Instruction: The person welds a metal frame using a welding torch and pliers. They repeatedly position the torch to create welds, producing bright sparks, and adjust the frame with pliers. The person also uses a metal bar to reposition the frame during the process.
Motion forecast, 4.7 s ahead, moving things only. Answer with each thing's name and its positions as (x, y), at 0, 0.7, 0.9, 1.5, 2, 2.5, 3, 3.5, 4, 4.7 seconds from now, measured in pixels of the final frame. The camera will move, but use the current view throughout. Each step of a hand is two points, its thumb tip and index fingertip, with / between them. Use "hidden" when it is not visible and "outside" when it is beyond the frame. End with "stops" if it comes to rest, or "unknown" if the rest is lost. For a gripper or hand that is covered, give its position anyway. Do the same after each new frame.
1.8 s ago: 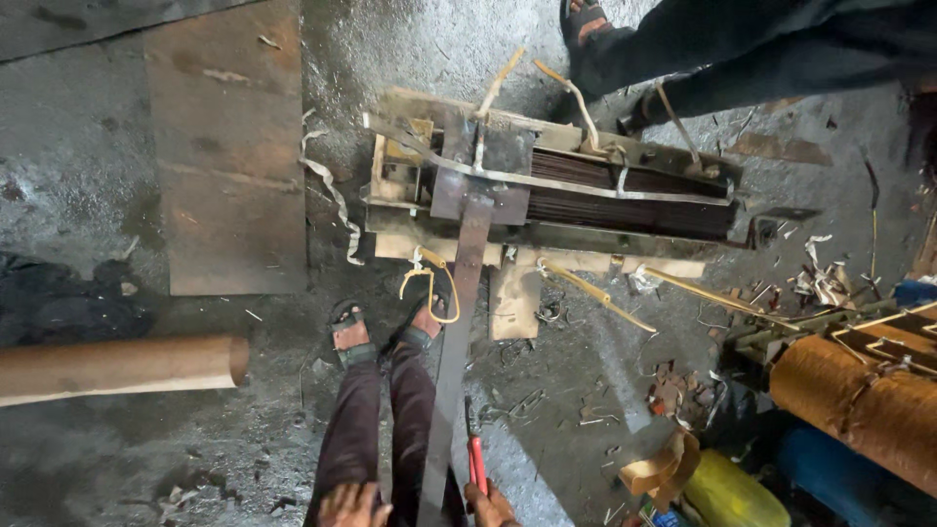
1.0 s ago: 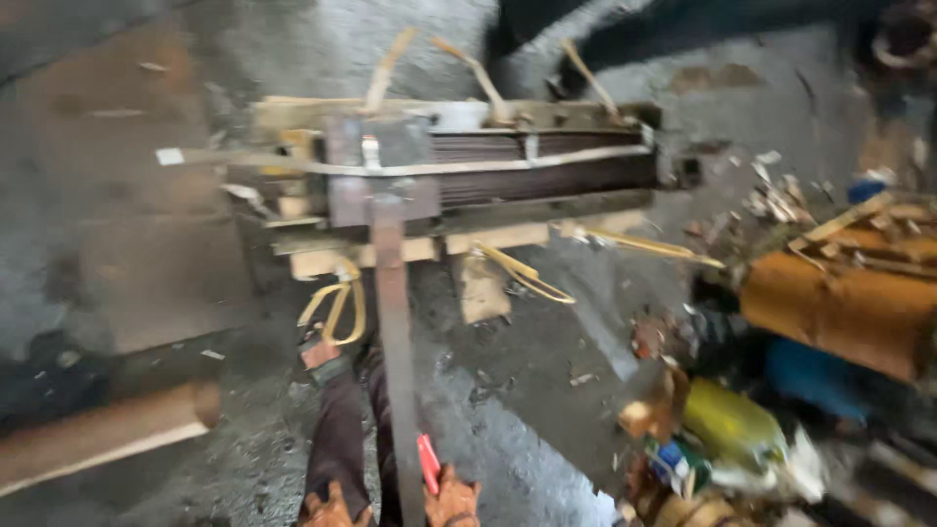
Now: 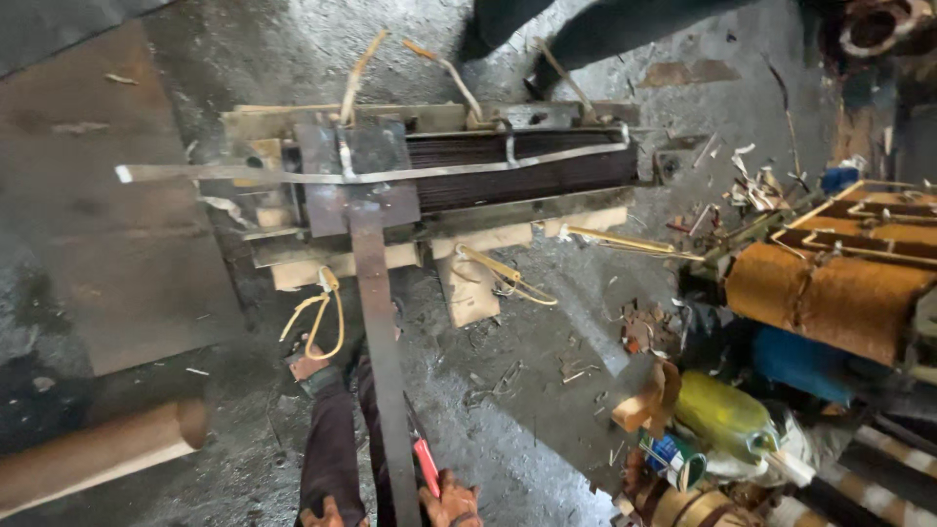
red-handled pliers: (423, 457) (460, 407) (468, 386) (442, 290) (432, 244) (430, 240) (444, 226) (432, 227) (514, 330) (548, 454)
flat metal bar with square end plate: (378, 315) (378, 315) (378, 315) (378, 315) (378, 315) (378, 315) (378, 315) (378, 315) (378, 315) (325, 348)
left hand: (367, 510)/(319, 471) (371, 523)/(328, 486) (373, 523)/(333, 488) (383, 520)/(341, 487) (387, 519)/(345, 489) (387, 521)/(348, 491) (389, 520)/(351, 489) (390, 515)/(351, 482) (395, 440)/(400, 444) (336, 438)/(348, 449)
right hand: (415, 486)/(439, 469) (457, 452)/(455, 448) (465, 438)/(455, 426) (443, 361)/(430, 351) (437, 308)/(425, 304) (440, 299)/(425, 297) (448, 292)/(438, 292) (443, 284)/(441, 300) (511, 400)/(495, 392) (583, 431)/(580, 430)

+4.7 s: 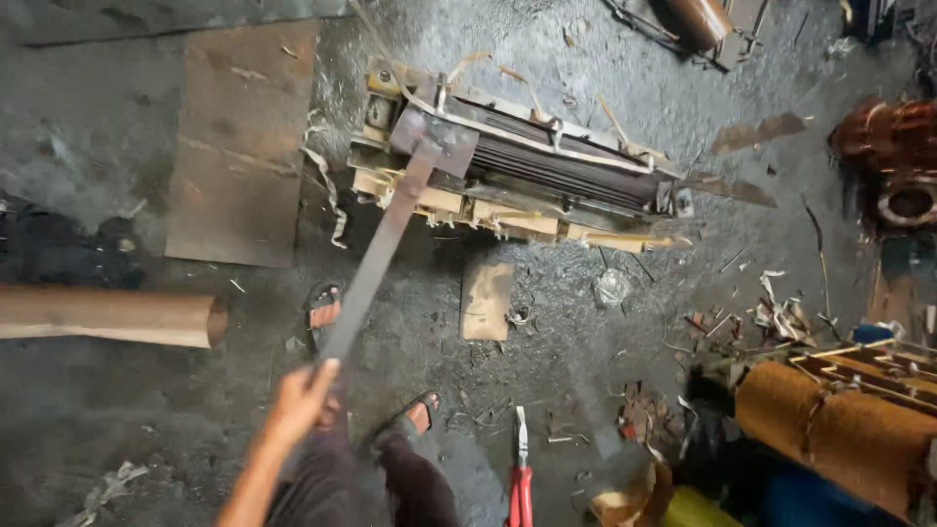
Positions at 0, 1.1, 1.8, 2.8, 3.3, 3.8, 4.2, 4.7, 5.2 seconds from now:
red-handled pliers: (523, 474) outside outside outside outside outside outside (754, 499) (841, 411)
flat metal bar with square end plate: (381, 252) (374, 311) (391, 350) (592, 350) (625, 392) (676, 379) (752, 348) (819, 297) (897, 264)
left hand: (344, 367)/(347, 386) (384, 369)/(368, 360) (343, 409)/(327, 408) (438, 375)/(429, 357) (534, 392)/(526, 396) (606, 380)/(599, 386) (674, 349)/(667, 360) (748, 292)/(742, 302) (799, 272)/(792, 281)
right hand: (563, 457)/(559, 463) (615, 516)/(606, 524) outside outside/(564, 523) outside outside outside (757, 498)/(733, 502) (847, 413)/(824, 414)

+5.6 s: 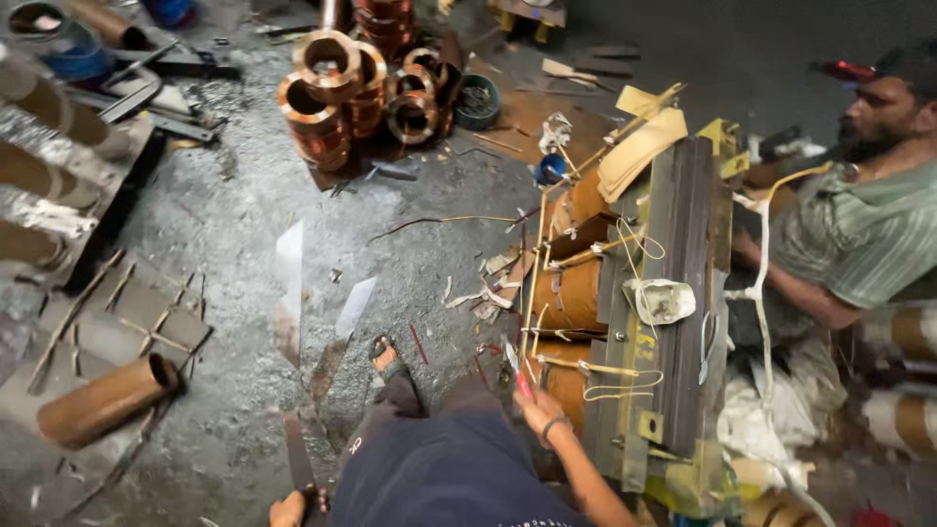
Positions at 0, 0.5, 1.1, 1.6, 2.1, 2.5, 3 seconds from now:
red-handled pliers: (521, 382) (504, 324) (541, 242) (542, 245) (604, 288) (685, 287) (684, 283)
flat metal bar with square end plate: (300, 461) (298, 343) (378, 183) (426, 108) (469, 83) (473, 88) (462, 98)
left hand: (319, 466)/(332, 468) (297, 385)/(297, 386) (364, 217)/(365, 227) (402, 123)/(402, 130) (443, 87)/(440, 94) (450, 90)/(450, 98) (442, 103)/(439, 117)
right hand: (511, 390)/(516, 399) (493, 327)/(490, 340) (529, 243)/(526, 259) (533, 241)/(530, 261) (586, 282)/(598, 303) (663, 287)/(697, 296) (661, 290)/(703, 289)

